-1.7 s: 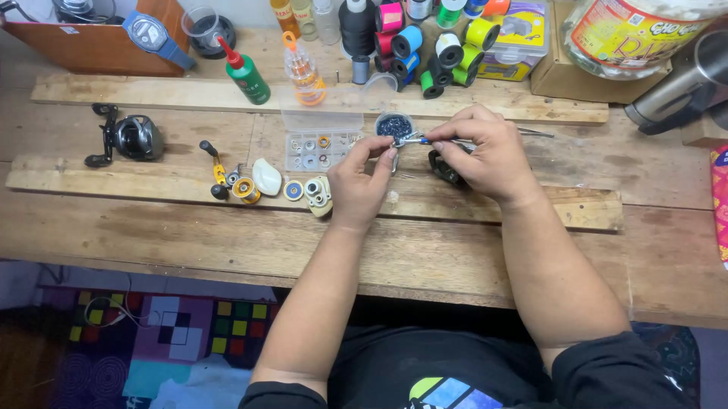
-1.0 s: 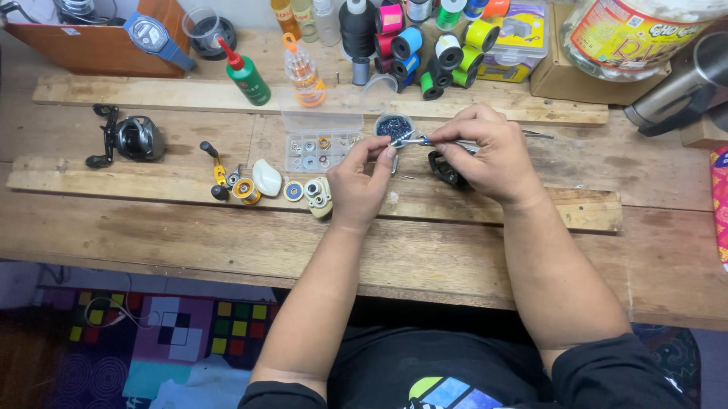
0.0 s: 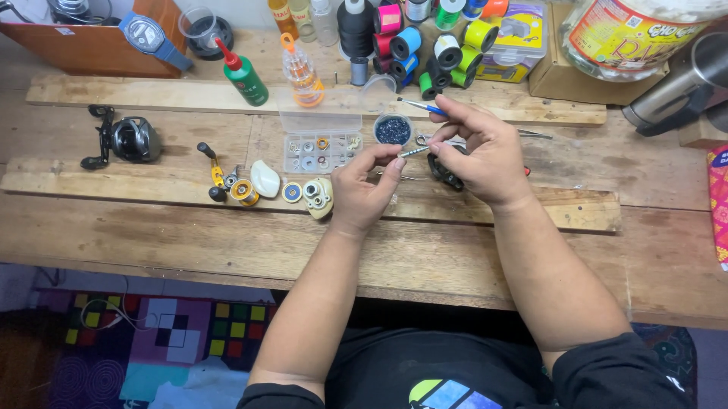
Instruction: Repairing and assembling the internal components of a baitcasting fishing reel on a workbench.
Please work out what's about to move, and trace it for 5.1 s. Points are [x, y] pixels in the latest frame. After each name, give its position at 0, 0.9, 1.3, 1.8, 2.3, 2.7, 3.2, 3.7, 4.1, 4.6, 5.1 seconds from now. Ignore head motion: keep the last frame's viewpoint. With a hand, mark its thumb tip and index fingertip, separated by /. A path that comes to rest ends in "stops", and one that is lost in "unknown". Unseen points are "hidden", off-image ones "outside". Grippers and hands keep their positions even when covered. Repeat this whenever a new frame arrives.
small grooved metal worm shaft: [414, 151] [397, 142] [379, 134] [385, 134] [389, 135] [394, 138] stops
small blue-handled brush: [437, 110] [441, 115] [417, 128] [418, 131] [442, 133] [432, 140] [435, 135] [436, 136] [438, 133] stops
left hand: [399, 160]/[398, 148] [385, 152]/[380, 141] [370, 146]/[366, 139] [376, 147]/[371, 140] [377, 146]/[376, 137] stops
right hand: [431, 144]/[439, 97] [448, 118]/[441, 107] [423, 131]/[417, 129] [423, 135]/[420, 130] [449, 138]/[446, 123] [444, 146]/[438, 134] [448, 141]/[440, 129] [449, 142]/[441, 130] [451, 140]/[443, 129] stops

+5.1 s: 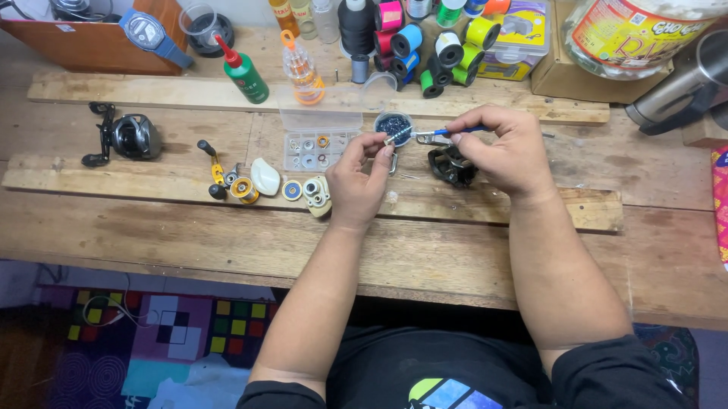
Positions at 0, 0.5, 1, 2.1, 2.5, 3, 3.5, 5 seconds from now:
small grooved metal worm shaft: [398, 134] [399, 136] [397, 137] [401, 137] [401, 139] [398, 135] [381, 128] [397, 135]
small blue-handled brush: [446, 132] [442, 130] [438, 134] [444, 132] [435, 136] [441, 131] [418, 129] [437, 134]
right hand: [458, 137]/[450, 124] [452, 134]/[447, 124] [449, 137]/[443, 129] [457, 137]/[450, 129] [446, 141]/[437, 134] [452, 136]/[444, 128] [425, 133]/[418, 130] [447, 140]/[440, 128]

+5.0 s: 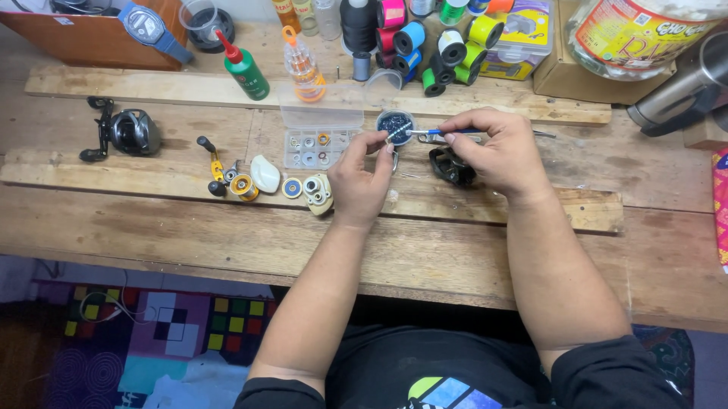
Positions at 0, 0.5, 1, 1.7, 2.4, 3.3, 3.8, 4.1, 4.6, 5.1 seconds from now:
right hand: [449, 137]/[443, 126] [451, 136]/[445, 124] [441, 144]/[433, 133] [440, 142]/[434, 132] [450, 141]/[444, 131] [450, 137]/[444, 127] [448, 139]/[442, 129] [444, 137]/[439, 128] [448, 138]/[441, 129] [437, 145]/[430, 138]

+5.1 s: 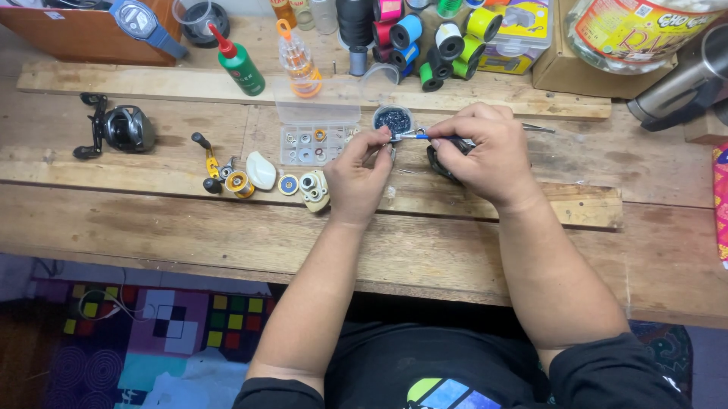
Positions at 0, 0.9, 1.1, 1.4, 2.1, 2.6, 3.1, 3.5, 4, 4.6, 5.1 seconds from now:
small blue-handled brush: [428, 136] [444, 128] [439, 130] [440, 129] [443, 132] [442, 129] [437, 131] [439, 128] [432, 134] [430, 134] [435, 132]
right hand: [437, 142]/[429, 134] [455, 132]/[448, 123] [452, 134]/[444, 125] [453, 133]/[447, 123] [456, 136]/[450, 127] [454, 135]/[447, 124] [448, 136]/[442, 126] [452, 133]/[445, 124] [444, 139]/[437, 130] [443, 139]/[436, 132] [447, 135]/[440, 127]

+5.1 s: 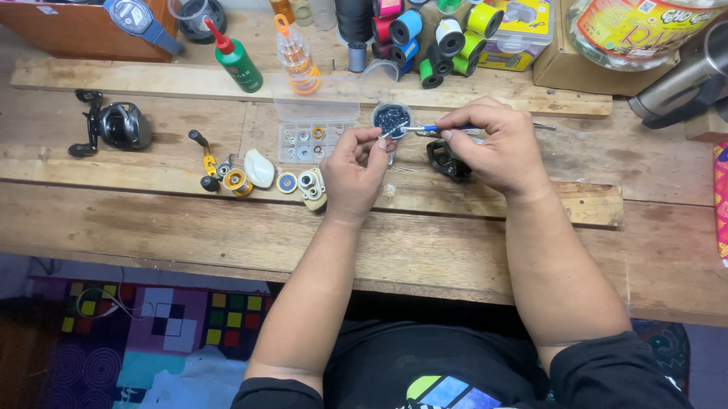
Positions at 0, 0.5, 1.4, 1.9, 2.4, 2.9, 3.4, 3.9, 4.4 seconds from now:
small blue-handled brush: [436, 128] [438, 127] [443, 126] [445, 127] [447, 126] [435, 134] [427, 137] [427, 135] [451, 106]
right hand: [447, 132]/[441, 124] [451, 132]/[444, 124] [454, 130]/[448, 122] [456, 131]/[450, 123] [459, 131]/[453, 122] [446, 139]/[438, 130] [439, 143]/[431, 135] [439, 142]/[430, 133] [461, 110]/[454, 99]

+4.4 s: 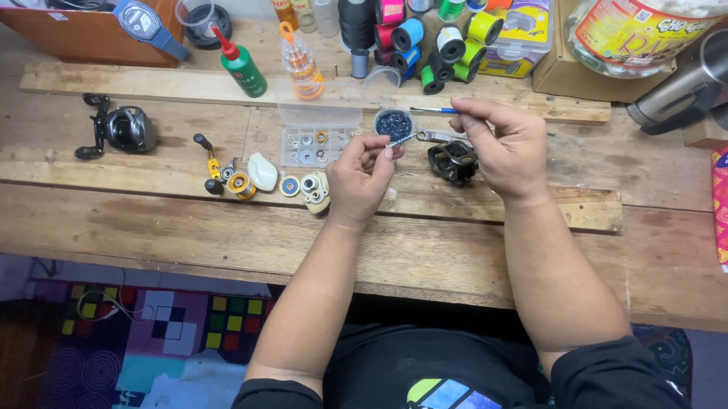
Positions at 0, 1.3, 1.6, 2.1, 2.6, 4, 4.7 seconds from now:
small grooved metal worm shaft: [400, 142] [419, 149] [419, 149] [402, 134] stops
small blue-handled brush: [450, 111] [442, 102] [442, 102] [450, 116] [446, 128] stops
left hand: [386, 149]/[388, 139] [403, 156]/[402, 144] [404, 159]/[403, 142] [391, 148]/[389, 136] stops
right hand: [460, 115]/[453, 104] [437, 145]/[445, 92] [437, 144]/[445, 91] [462, 116]/[458, 104] [448, 130]/[453, 119] [454, 134]/[450, 126] [453, 134]/[447, 124]

